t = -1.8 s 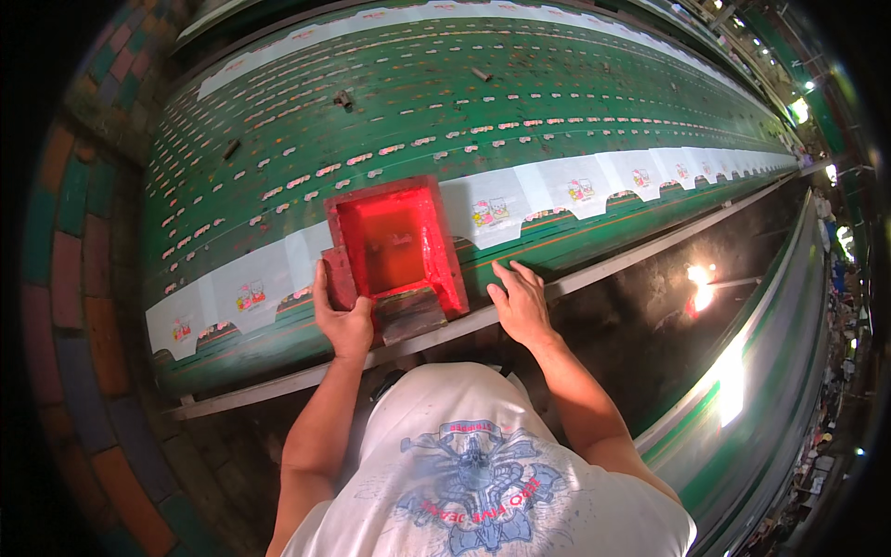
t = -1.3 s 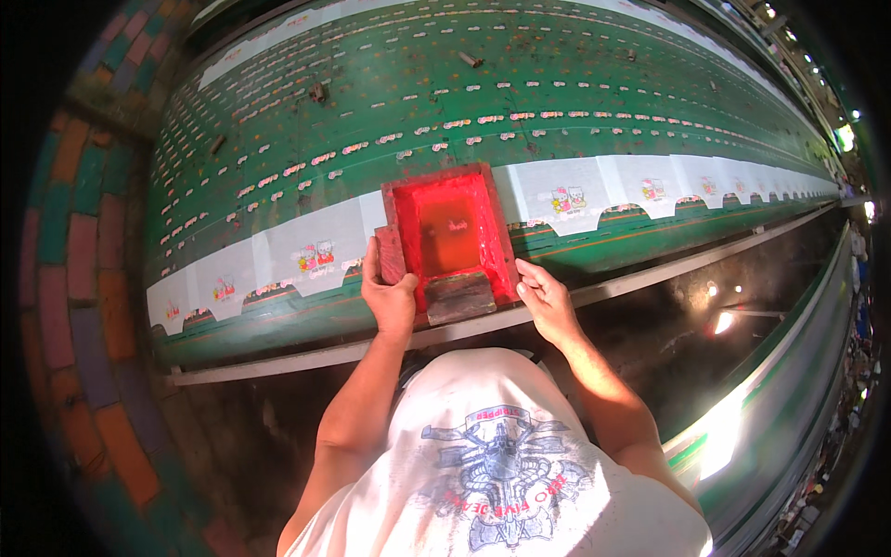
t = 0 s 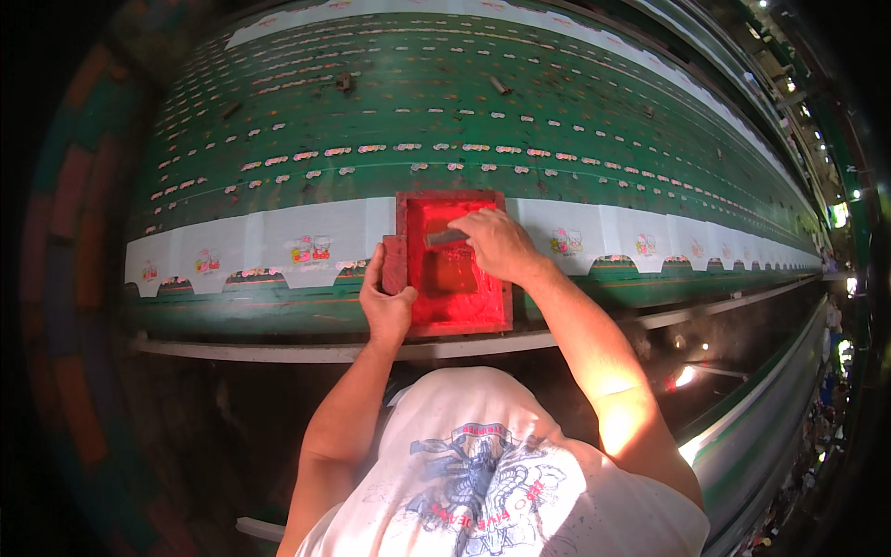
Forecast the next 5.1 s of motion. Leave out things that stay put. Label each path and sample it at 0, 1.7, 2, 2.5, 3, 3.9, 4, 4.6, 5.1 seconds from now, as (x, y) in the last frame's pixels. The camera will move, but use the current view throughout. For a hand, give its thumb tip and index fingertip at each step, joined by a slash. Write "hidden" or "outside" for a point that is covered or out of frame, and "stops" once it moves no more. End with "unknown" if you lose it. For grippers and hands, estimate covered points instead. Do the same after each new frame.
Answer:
red screen-printing frame: (452, 263) (449, 259) (503, 255) (563, 258) (552, 255) (563, 263) (564, 263) (565, 260) (557, 259)
dark squeegee: (452, 235) (454, 323) (508, 319) (566, 310) (568, 310) (573, 232) (575, 244) (588, 269) (554, 277)
left hand: (408, 288)/(379, 244) (409, 286)/(377, 239) (465, 283)/(434, 234) (519, 281)/(491, 238) (518, 284)/(489, 241) (526, 265)/(509, 229) (526, 266)/(509, 230) (531, 264)/(514, 228) (517, 262)/(488, 231)
right hand: (474, 239)/(454, 226) (489, 322)/(494, 296) (540, 320)/(545, 296) (601, 322)/(603, 302) (572, 330)/(565, 310) (584, 245)/(573, 226) (590, 258)/(577, 238) (596, 285)/(590, 258) (564, 282)/(539, 273)

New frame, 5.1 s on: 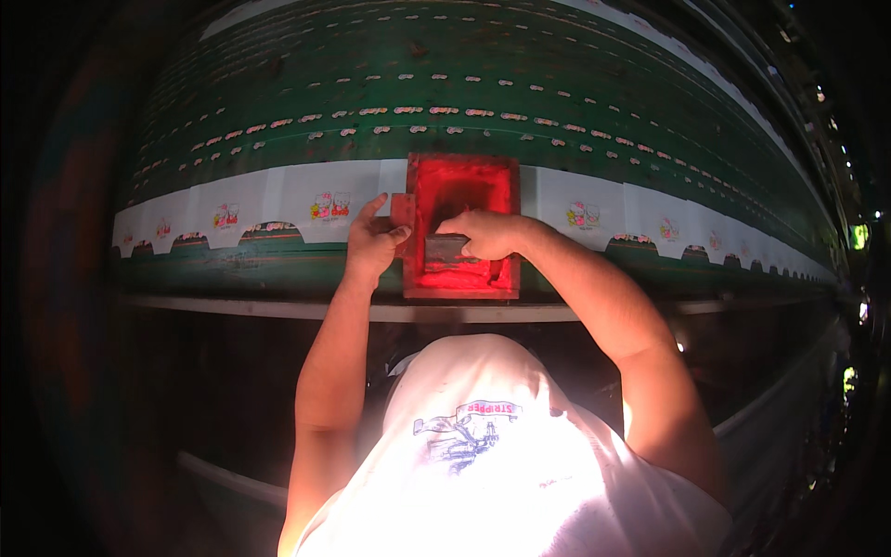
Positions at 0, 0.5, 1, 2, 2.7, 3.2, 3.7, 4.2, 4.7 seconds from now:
red screen-printing frame: (462, 227) (458, 227) (465, 227) (464, 225) (558, 227) (578, 232) (568, 232) (576, 234) (577, 238)
dark squeegee: (451, 246) (459, 196) (464, 206) (460, 282) (556, 284) (573, 284) (570, 286) (573, 236) (572, 230)
left hand: (407, 229)/(386, 196) (404, 233)/(385, 207) (411, 232)/(398, 206) (422, 242)/(390, 202) (519, 246)/(494, 202) (535, 252)/(509, 210) (533, 254)/(509, 209) (534, 239)/(512, 212) (536, 243)/(518, 214)
right hand: (465, 254)/(437, 241) (481, 203)/(448, 190) (487, 218)/(459, 198) (486, 295)/(489, 267) (588, 291)/(593, 267) (616, 293)/(617, 270) (591, 302)/(579, 287) (598, 244)/(586, 231) (598, 244)/(579, 225)

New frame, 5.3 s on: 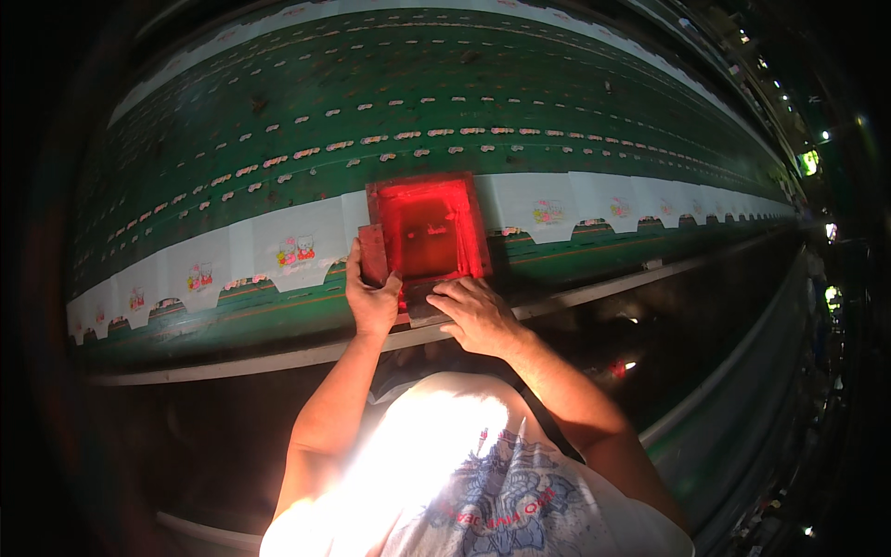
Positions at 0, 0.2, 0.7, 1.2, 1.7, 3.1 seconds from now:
red screen-printing frame: (429, 245) (428, 243) (503, 227) (547, 228) (538, 226) (544, 233)
dark squeegee: (437, 304) (436, 299) (504, 288) (540, 280) (549, 279) (536, 220)
left hand: (395, 273)/(358, 239) (391, 273)/(355, 240) (469, 258)/(436, 219) (509, 257)/(475, 217) (511, 255)/(476, 216) (519, 255)/(483, 223)
right hand: (447, 326)/(431, 300) (459, 318)/(455, 288) (550, 292)/(548, 268) (595, 287)/(590, 266) (571, 292)/(568, 271) (565, 224)/(546, 213)

